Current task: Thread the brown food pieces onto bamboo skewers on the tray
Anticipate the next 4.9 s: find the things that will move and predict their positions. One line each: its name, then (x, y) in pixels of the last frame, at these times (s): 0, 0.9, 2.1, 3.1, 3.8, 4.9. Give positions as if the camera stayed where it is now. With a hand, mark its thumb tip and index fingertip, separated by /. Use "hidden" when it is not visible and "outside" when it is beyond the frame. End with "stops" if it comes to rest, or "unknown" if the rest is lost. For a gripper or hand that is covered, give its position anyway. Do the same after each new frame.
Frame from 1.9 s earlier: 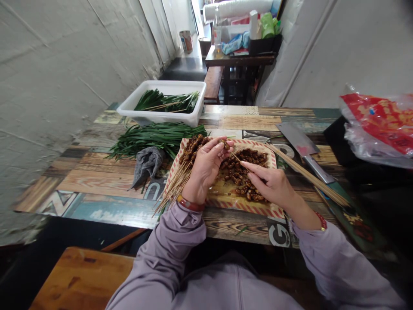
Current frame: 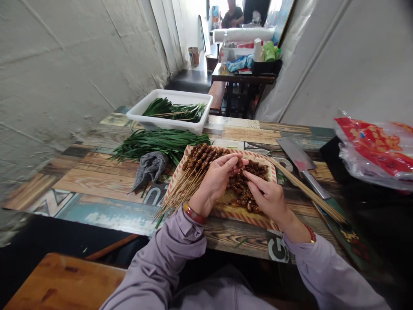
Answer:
bamboo skewer: (245, 174) (251, 180) (265, 172) (255, 177) (253, 177) (249, 178)
brown food piece: (240, 164) (249, 172) (258, 165) (250, 168) (248, 169) (243, 170)
brown food piece: hidden hidden (244, 173) (243, 164) (240, 162) (234, 158)
left hand: (240, 158)/(243, 157) (250, 166)/(253, 165) (240, 181)/(246, 177) (247, 166)/(243, 160) (245, 165)/(245, 159) (234, 155)/(234, 152)
right hand: (250, 184)/(241, 173) (251, 179)/(248, 183) (262, 171)/(260, 173) (255, 178)/(251, 179) (254, 179)/(250, 180) (252, 181)/(248, 181)

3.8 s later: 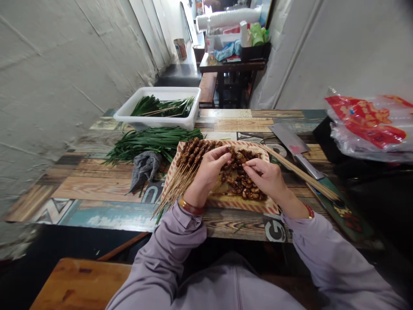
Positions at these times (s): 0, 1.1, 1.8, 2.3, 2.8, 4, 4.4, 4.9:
brown food piece: (230, 152) (223, 150) (223, 146) stops
left hand: (235, 156)/(235, 149) (223, 147)/(224, 144) (226, 150)/(220, 138) (222, 150)/(218, 138) (224, 154)/(221, 137) (220, 146)/(220, 142) (218, 144)/(217, 144) (219, 144)/(218, 144)

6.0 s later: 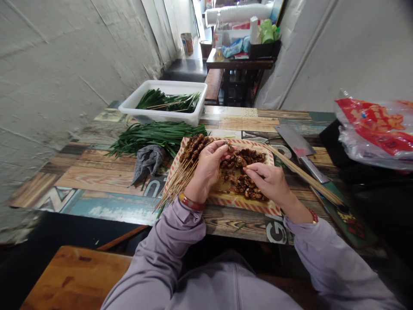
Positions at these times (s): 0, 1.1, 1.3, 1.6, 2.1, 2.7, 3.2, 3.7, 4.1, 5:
brown food piece: (230, 151) (233, 152) (233, 152) (234, 152) (227, 147) (227, 141) (229, 139) (227, 147) (229, 149) (232, 151)
left hand: (231, 145)/(229, 144) (235, 149)/(230, 146) (235, 150)/(231, 147) (236, 150)/(231, 147) (228, 144)/(225, 142) (238, 149)/(237, 151) (243, 153)/(242, 153) (227, 142)/(226, 143) (228, 144)/(225, 144) (233, 147)/(229, 147)

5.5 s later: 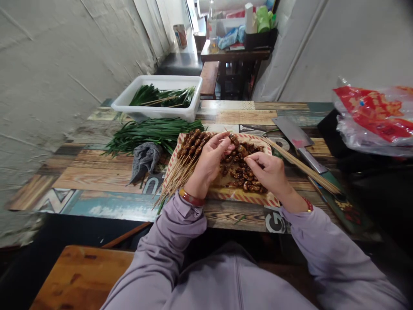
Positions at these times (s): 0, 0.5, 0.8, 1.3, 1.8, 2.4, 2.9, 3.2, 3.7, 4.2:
bamboo skewer: (245, 158) (256, 150) (258, 149) (261, 144) (249, 157) (247, 158) (248, 159) (247, 161) stops
brown food piece: (241, 151) (254, 142) (255, 141) (258, 138) (244, 151) (244, 152) (242, 152) (241, 154) (239, 157) (238, 157)
brown food piece: (234, 140) (248, 130) (249, 129) (252, 126) (236, 142) (236, 144) (235, 144) (233, 147) (230, 151) (230, 150)
brown food piece: hidden hidden (231, 157) (229, 151) (230, 148) (231, 144) (224, 142) (217, 139) stops
left hand: (231, 140)/(231, 136) (234, 155)/(237, 155) (231, 160)/(229, 159) (233, 154)/(234, 153) (232, 143)/(229, 138) (232, 144)/(231, 137) (223, 139)/(223, 135) (216, 134)/(211, 133) (212, 131)/(209, 134) (211, 132)/(209, 136)
right hand: (248, 159)/(246, 164) (258, 150)/(256, 154) (260, 150)/(257, 153) (262, 148)/(259, 152) (251, 159)/(249, 163) (251, 160)/(248, 164) (251, 160)/(248, 164) (252, 163)/(249, 168) (250, 166)/(248, 171) (249, 166)/(247, 170)

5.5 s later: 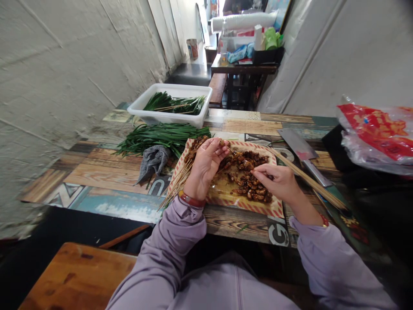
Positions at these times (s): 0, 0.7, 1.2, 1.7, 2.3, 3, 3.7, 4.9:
brown food piece: (237, 157) (237, 157) (238, 157) (236, 158) (235, 158) (236, 155) (235, 147) (235, 151)
brown food piece: (224, 144) (223, 145) (225, 145) (225, 147) (227, 151) (228, 147) (226, 135) (224, 138)
left hand: (221, 138)/(218, 142) (221, 138)/(219, 142) (224, 140)/(218, 141) (226, 141)/(220, 141) (229, 143)/(222, 143) (229, 141)/(225, 139) (243, 152)/(241, 154) (237, 148)/(236, 151)

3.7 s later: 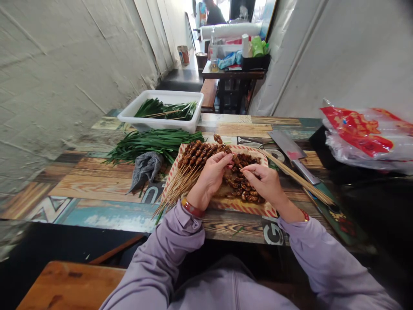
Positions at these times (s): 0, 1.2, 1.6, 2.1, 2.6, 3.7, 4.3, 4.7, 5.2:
brown food piece: (227, 151) (228, 155) (227, 155) (226, 160) stops
brown food piece: (218, 139) (217, 142) (217, 142) (215, 149) (216, 151) stops
left hand: (236, 156)/(233, 158) (229, 152)/(228, 154) (219, 145)/(221, 147) (214, 144)/(214, 143) (213, 143)/(213, 142) (215, 145)/(216, 142) stops

